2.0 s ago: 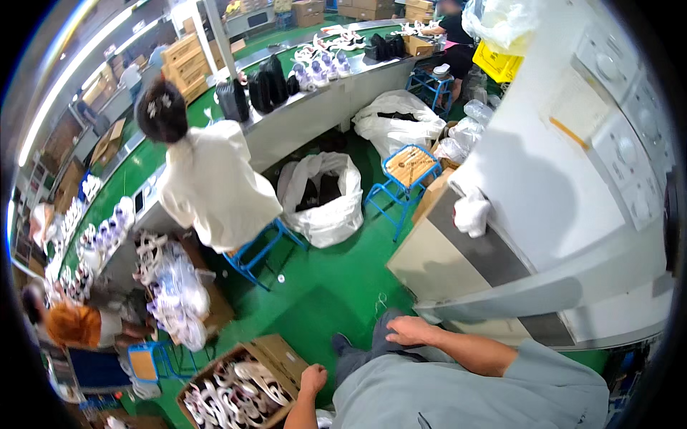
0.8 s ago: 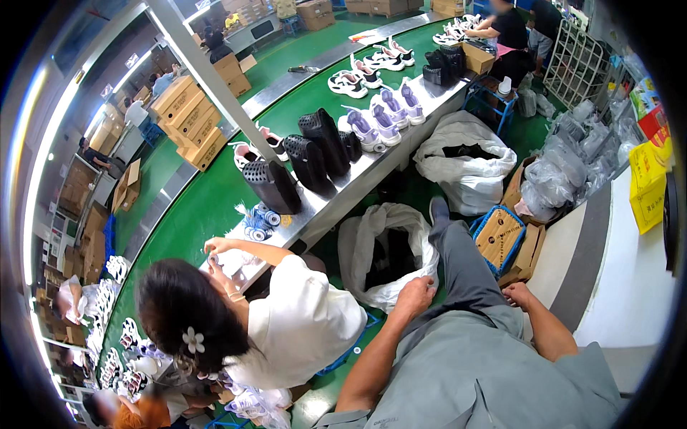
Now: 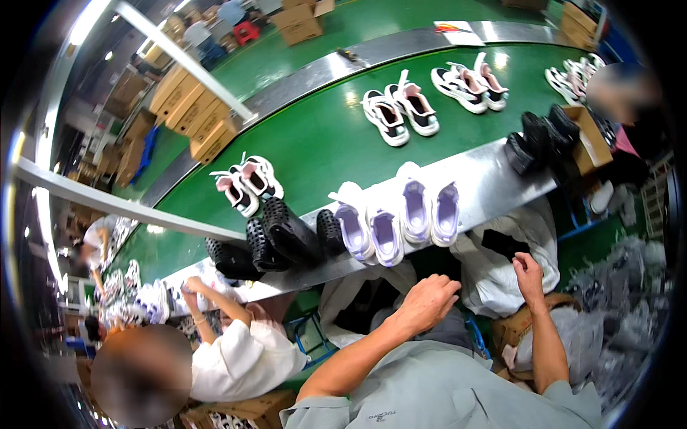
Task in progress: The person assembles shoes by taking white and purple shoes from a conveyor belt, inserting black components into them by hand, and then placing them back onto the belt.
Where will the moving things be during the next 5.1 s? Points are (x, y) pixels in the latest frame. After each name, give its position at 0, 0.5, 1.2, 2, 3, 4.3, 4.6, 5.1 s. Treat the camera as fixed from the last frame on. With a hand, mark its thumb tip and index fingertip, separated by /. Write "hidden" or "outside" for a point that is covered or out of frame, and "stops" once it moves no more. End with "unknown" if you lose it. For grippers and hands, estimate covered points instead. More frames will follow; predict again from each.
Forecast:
white and purple sneaker: (444, 208) (444, 208) (444, 208) (444, 208) (444, 208) (451, 173) (462, 174) (467, 176)
white and purple sneaker: (413, 204) (413, 204) (413, 204) (413, 204) (413, 204) (418, 170) (433, 189) (433, 189)
black, white and pink sneaker: (235, 193) (235, 193) (235, 193) (223, 180) (305, 139) (442, 71) stops
black, white and pink sneaker: (262, 179) (262, 179) (262, 179) (251, 166) (328, 132) (464, 69) stops
black, white and pink sneaker: (384, 118) (384, 118) (388, 102) (478, 62) stops
black, white and pink sneaker: (414, 107) (414, 107) (418, 98) (498, 66) stops
black, white and pink sneaker: (458, 89) (458, 89) (461, 93) (501, 71) stops
black, white and pink sneaker: (487, 85) (487, 85) (482, 81) (523, 82) stops
left hand: (453, 300)/(454, 288) (417, 144)/(410, 121) (428, 139)/(417, 126) (253, 190)/(246, 187) (318, 157)/(311, 154) (442, 199)/(447, 194) (456, 149)/(447, 131) (454, 147)/(448, 155)
right hand: (516, 262)/(517, 255) (495, 178)/(496, 167) (486, 115)/(482, 104) (480, 149)/(478, 147) (508, 105)/(511, 91) (455, 166)/(460, 169) (460, 160)/(464, 164) (466, 157)/(470, 160)

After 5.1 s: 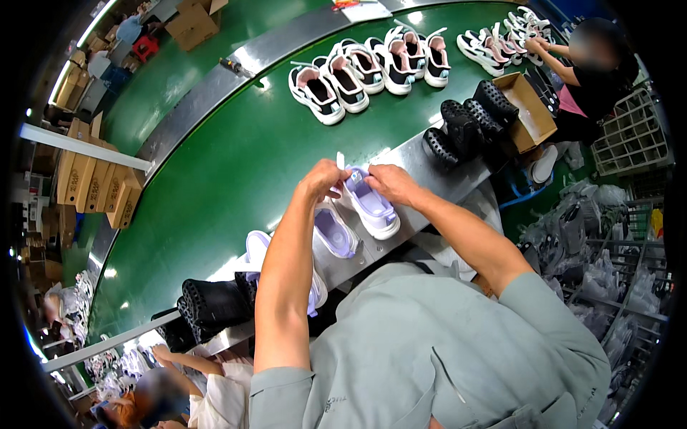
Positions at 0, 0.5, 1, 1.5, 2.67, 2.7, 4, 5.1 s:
white and purple sneaker: (370, 203) (366, 203) (368, 195) (370, 197) (382, 193) (383, 192) (382, 182) (391, 181)
black perforated shoe insert: (457, 119) (457, 119) (457, 119) (455, 111) (397, 198) (397, 199) (399, 191) (400, 184)
left hand: (352, 170)/(346, 180) (356, 182)/(351, 190) (356, 179)/(348, 189) (360, 177)/(355, 186) (383, 182)/(372, 190) (383, 181)/(372, 189) (396, 205)/(386, 206) (286, 295)/(255, 296)
right hand: (367, 179)/(373, 178) (369, 190)/(374, 189) (471, 147)/(486, 140) (457, 129)/(475, 126) (406, 205)/(420, 206) (402, 205)/(416, 204) (402, 196)/(398, 178) (314, 264)/(311, 237)

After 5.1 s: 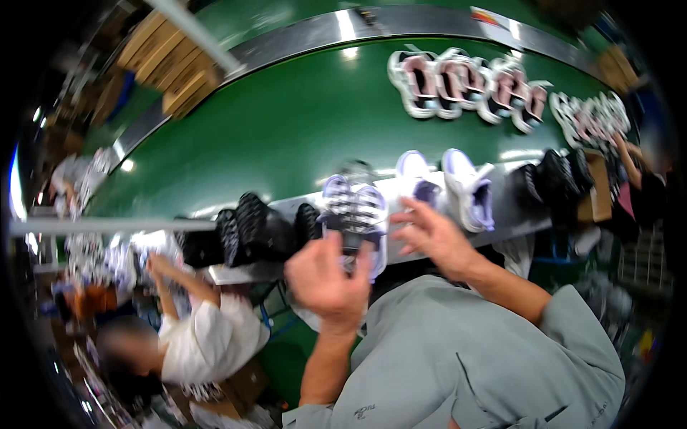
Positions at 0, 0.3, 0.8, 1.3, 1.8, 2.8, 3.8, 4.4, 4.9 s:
white and purple sneaker: (468, 190) (468, 190) (468, 190) (468, 190) (471, 191) (377, 132) (329, 121) stops
white and purple sneaker: (418, 182) (418, 182) (427, 181) (421, 195) (430, 186) (343, 137) (293, 127) stops
white and purple sneaker: (370, 225) (370, 225) (370, 225) (370, 225) (370, 225) (370, 225) (447, 187) (472, 192) (468, 190)
white and purple sneaker: (336, 204) (336, 204) (336, 204) (336, 204) (336, 204) (336, 204) (417, 194) (441, 199) (441, 199)
black perforated shoe insert: (482, 198) (486, 196) (486, 196) (486, 196) (482, 198) (376, 128) hidden hidden hidden
black perforated shoe insert: (353, 209) (454, 236) (441, 228) (431, 205) (433, 196) (346, 136) hidden hidden hidden
black perforated shoe insert: hidden (562, 169) (562, 169) (562, 169) (562, 169) (562, 169) (562, 169) (571, 173) (493, 205)
left hand: (362, 247)/(334, 235) (453, 226)/(444, 197) (424, 190)/(413, 170) (425, 189)/(420, 187) (442, 238)/(448, 215) (368, 166)/(368, 165) (437, 249)/(438, 235) (454, 187)/(445, 182) (466, 179)/(453, 180)
right hand: (401, 229)/(398, 205) (458, 247)/(450, 241) (453, 245)/(465, 242) (432, 217)/(438, 210) (490, 206)/(495, 195) (477, 195)/(472, 191) (455, 205)/(456, 199) (561, 186)/(577, 185) (492, 226)/(501, 225)

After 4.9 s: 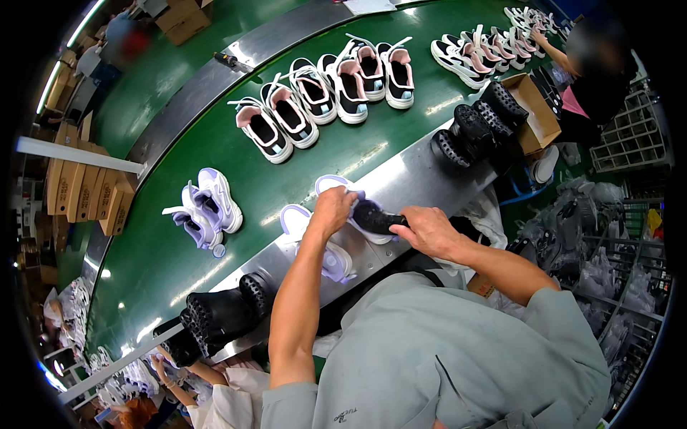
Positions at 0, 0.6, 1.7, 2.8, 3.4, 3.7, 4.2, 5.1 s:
white and purple sneaker: (354, 208) (364, 202) (374, 197) (374, 197) (374, 197) (373, 194) (349, 206) (257, 181)
white and purple sneaker: (318, 245) (318, 245) (318, 245) (329, 213) (338, 220) (341, 221) (317, 226) (230, 190)
black, white and pink sneaker: (345, 88) (345, 88) (345, 88) (345, 88) (345, 88) (345, 88) (345, 88) (381, 67)
black, white and pink sneaker: (366, 70) (366, 70) (366, 70) (366, 70) (366, 70) (366, 70) (366, 70) (403, 47)
black, white and pink sneaker: (397, 75) (397, 75) (397, 75) (397, 75) (397, 75) (397, 75) (397, 75) (437, 68)
black perforated shoe insert: (377, 218) (374, 209) hidden (379, 203) (363, 206) (355, 207) (343, 209) (253, 190)
black perforated shoe insert: (191, 325) (191, 325) (205, 329) (377, 239) (352, 228) (348, 225) (323, 233) (233, 203)
left hand: (354, 194)/(343, 199) (381, 221)/(343, 196) (226, 350)/(216, 358) (337, 223)/(317, 221) (346, 218)/(343, 212) (342, 241)/(327, 233) (375, 240)/(358, 240) (294, 210)/(274, 190)
right hand: (394, 233)/(407, 224) (385, 215)/(388, 199) (386, 216)/(388, 202) (394, 256)/(410, 241) (358, 236)/(353, 227) (397, 208)/(397, 191) (382, 190)/(376, 169) (390, 105)/(386, 84)

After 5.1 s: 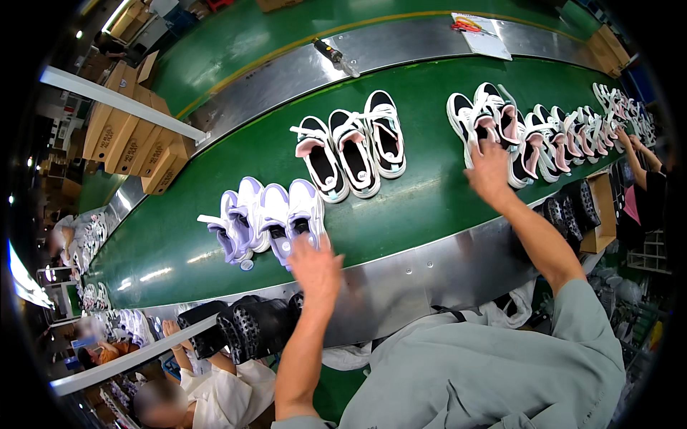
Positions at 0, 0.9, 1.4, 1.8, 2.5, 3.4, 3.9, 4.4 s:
black, white and pink sneaker: (320, 159) (375, 177) (383, 271) (428, 288) stops
black, white and pink sneaker: (353, 152) (407, 160) (412, 249) (420, 242) (451, 263) (460, 258) (461, 254) (456, 250)
black, white and pink sneaker: (384, 133) (443, 159) stops
black perforated shoe insert: (584, 203) (584, 203) (584, 203) (584, 203) (584, 205) (464, 267) (459, 258) (451, 260)
left hand: (337, 254)/(322, 230) (415, 195)/(404, 194) (420, 303)/(408, 293) (407, 246)/(396, 223) (438, 262)/(429, 256) (458, 236)/(455, 248) (458, 273)/(440, 239) (451, 292)/(440, 276)
right hand: (464, 172)/(467, 149) (449, 201)/(437, 178) (471, 241)/(474, 223) (580, 245)/(588, 242) (579, 231)/(589, 235) (469, 283)/(480, 268) (464, 264)/(475, 256) (458, 262)/(459, 254)

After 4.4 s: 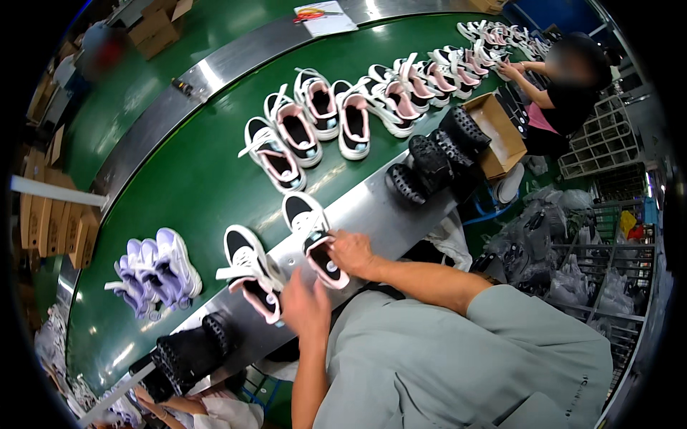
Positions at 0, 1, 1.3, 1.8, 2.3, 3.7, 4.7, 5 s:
black, white and pink sneaker: (253, 273) (253, 273) (253, 273) (253, 273) (290, 252) (299, 255) (305, 267) (304, 293)
black, white and pink sneaker: (315, 238) (347, 198) stops
black perforated shoe insert: (164, 374) (164, 374) (156, 390) (327, 310) (323, 254) (312, 275) hidden hidden
left hand: (318, 282)/(298, 270) (194, 388)/(189, 393) (186, 397)/(171, 409) (291, 272)/(289, 263) (300, 234)/(289, 231) (298, 276)/(286, 264) (312, 293)/(289, 278) (305, 304)/(287, 281)
right hand: (328, 249)/(329, 240) (332, 275)/(335, 269) (304, 295)/(299, 279) (316, 313)/(312, 284) (341, 264)/(352, 246) (320, 271)/(305, 272) (311, 260)/(313, 260) (318, 276)/(323, 275)

